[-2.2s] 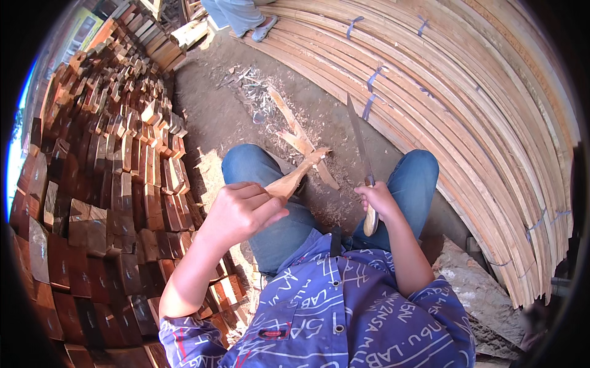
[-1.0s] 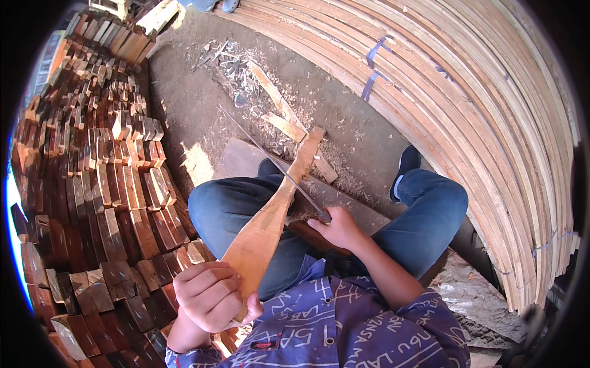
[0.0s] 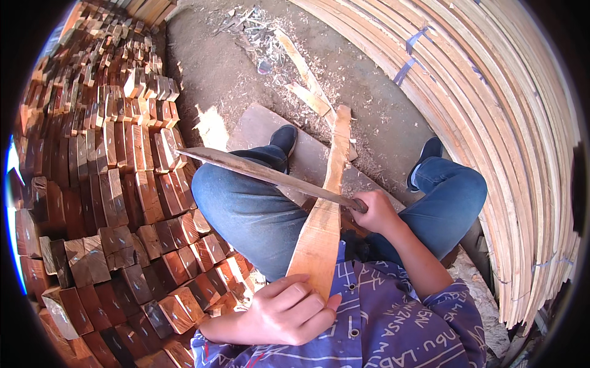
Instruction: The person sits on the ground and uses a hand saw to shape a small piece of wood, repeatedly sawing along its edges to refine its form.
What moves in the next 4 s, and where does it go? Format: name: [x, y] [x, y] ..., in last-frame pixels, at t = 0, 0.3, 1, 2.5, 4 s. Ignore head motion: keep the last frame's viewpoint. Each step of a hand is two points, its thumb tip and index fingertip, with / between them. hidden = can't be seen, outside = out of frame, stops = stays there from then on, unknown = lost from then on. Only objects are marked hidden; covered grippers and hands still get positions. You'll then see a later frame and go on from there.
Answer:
long machete with wooden handle: [281, 179] [292, 175] [272, 215] [297, 134] [241, 153]
paddle-shaped piece of wood: [325, 212] [331, 212] [310, 204] [304, 165] [283, 167]
left hand: [331, 298]/[317, 312] [337, 306]/[337, 306] [310, 296]/[296, 303] [279, 256]/[240, 262] [241, 232]/[214, 238]
right hand: [351, 211]/[357, 207] [357, 213]/[368, 213] [354, 220]/[358, 215] [334, 189]/[339, 190] [312, 188]/[317, 180]

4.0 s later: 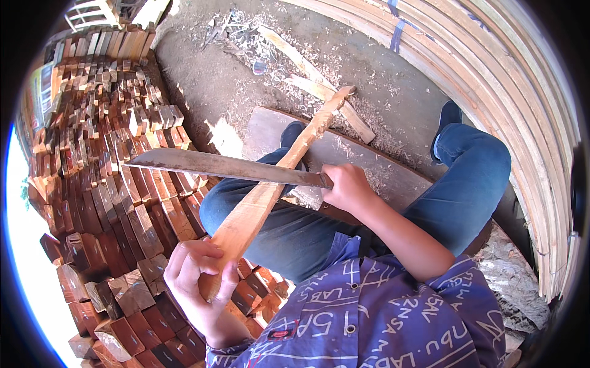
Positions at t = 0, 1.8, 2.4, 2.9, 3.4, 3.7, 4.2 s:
long machete with wooden handle: [244, 170] [313, 135] [314, 138] [315, 150] [316, 128] [251, 141] [298, 143]
paddle-shaped piece of wood: [267, 191] [286, 224] [286, 224] [286, 224] [267, 197] [259, 187] [285, 207]
right hand: [323, 188]/[326, 178] [322, 188]/[341, 176] [323, 191]/[337, 179] [323, 196]/[338, 189] [331, 186]/[346, 181] [317, 199]/[336, 195] [338, 189]/[350, 187]

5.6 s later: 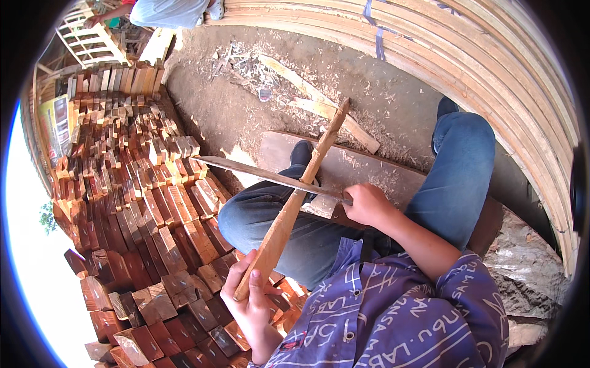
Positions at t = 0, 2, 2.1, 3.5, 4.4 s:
long machete with wooden handle: [281, 179] [281, 167] [286, 164] [273, 158] [274, 170]
paddle-shaped piece of wood: [293, 204] [283, 203] [282, 204] [272, 215] [279, 216]
left hand: [254, 266]/[252, 252] [238, 264]/[238, 252] [236, 263]/[236, 253] [247, 251]/[248, 241] [248, 261]/[256, 248]
right hand: [343, 205]/[347, 201] [336, 196]/[340, 192] [338, 193]/[342, 190] [330, 197]/[342, 211] [328, 205]/[339, 211]

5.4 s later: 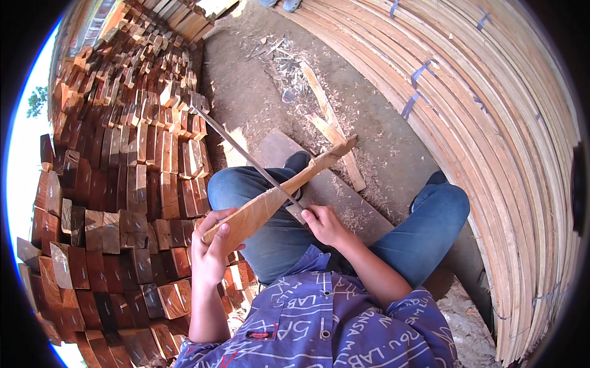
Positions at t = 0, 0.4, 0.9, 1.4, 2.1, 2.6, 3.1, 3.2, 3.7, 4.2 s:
long machete with wooden handle: [261, 170] [262, 165] [302, 159] [275, 163] [251, 177] [290, 162] [256, 183] [258, 184] [322, 164] [285, 163]
paddle-shaped piece of wood: [275, 197] [277, 198] [278, 193] [277, 194] [274, 204] [280, 203] [293, 216] [292, 218] [281, 217] [272, 215]
left hand: [226, 222]/[236, 213] [229, 224]/[240, 211] [223, 218]/[231, 207] [224, 220]/[233, 209] [229, 229]/[239, 218] [236, 232]/[244, 220] [264, 260]/[270, 241] [265, 259]/[270, 240] [259, 256]/[264, 240] [255, 248]/[258, 232]
right hand: [301, 211]/[307, 221] [301, 209]/[309, 221] [320, 193]/[325, 206] [308, 200]/[318, 211] [290, 217]/[304, 227] [317, 206]/[323, 221] [306, 231]/[320, 241] [304, 238]/[320, 248] [346, 212]/[354, 230] [319, 230]/[325, 254]

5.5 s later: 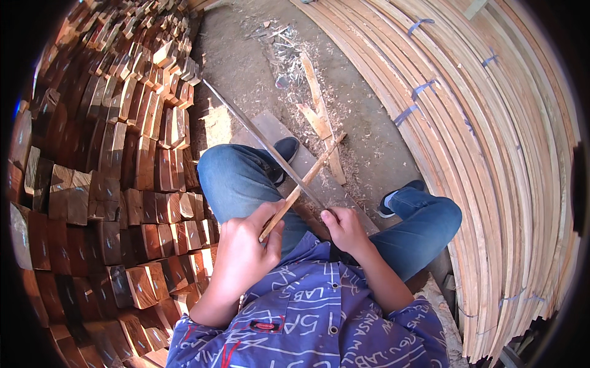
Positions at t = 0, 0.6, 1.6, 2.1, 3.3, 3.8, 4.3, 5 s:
long machete with wooden handle: [277, 157] [252, 160] [263, 135] [276, 134] [282, 143] [266, 150] [256, 156] [288, 152]
paddle-shaped piece of wood: [297, 192] [268, 183] [310, 172] [309, 176] [305, 171] [303, 170] [306, 173] [303, 168]
left hand: [275, 223]/[281, 207] [224, 207]/[232, 190] [270, 206]/[267, 191] [269, 219]/[270, 196] [264, 229]/[283, 208] [264, 233]/[281, 215] [267, 236]/[285, 219] [258, 224]/[275, 208]
right hand: [323, 210]/[332, 223] [302, 204]/[312, 214] [308, 194]/[314, 211] [319, 192]/[322, 208] [325, 198]/[332, 220] [309, 198]/[323, 215] [313, 206]/[326, 222] [324, 190]/[332, 204]

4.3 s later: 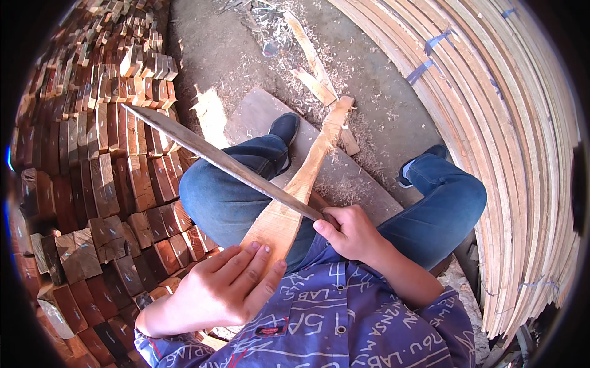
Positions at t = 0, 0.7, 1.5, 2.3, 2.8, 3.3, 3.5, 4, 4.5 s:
long machete with wooden handle: [238, 170] [280, 146] [276, 150] [440, 156] [455, 209] [426, 187] [415, 168] [316, 68] [272, 115]
paddle-shaped piece of wood: [295, 195] [291, 188] [273, 181] [178, 166] [58, 210] [282, 93] [303, 93] [306, 167] [307, 164]
left hand: [259, 279]/[275, 263] [247, 269]/[261, 252] [223, 245]/[234, 231] [86, 105]/[105, 57] unknown
right hand: [312, 222]/[332, 230] [328, 187]/[342, 197] [323, 191]/[341, 193] [412, 202]/[414, 215] [425, 247]/[424, 256] [405, 234]/[408, 243] [396, 222]/[401, 229] [334, 154]/[342, 154] [320, 180]/[329, 179]

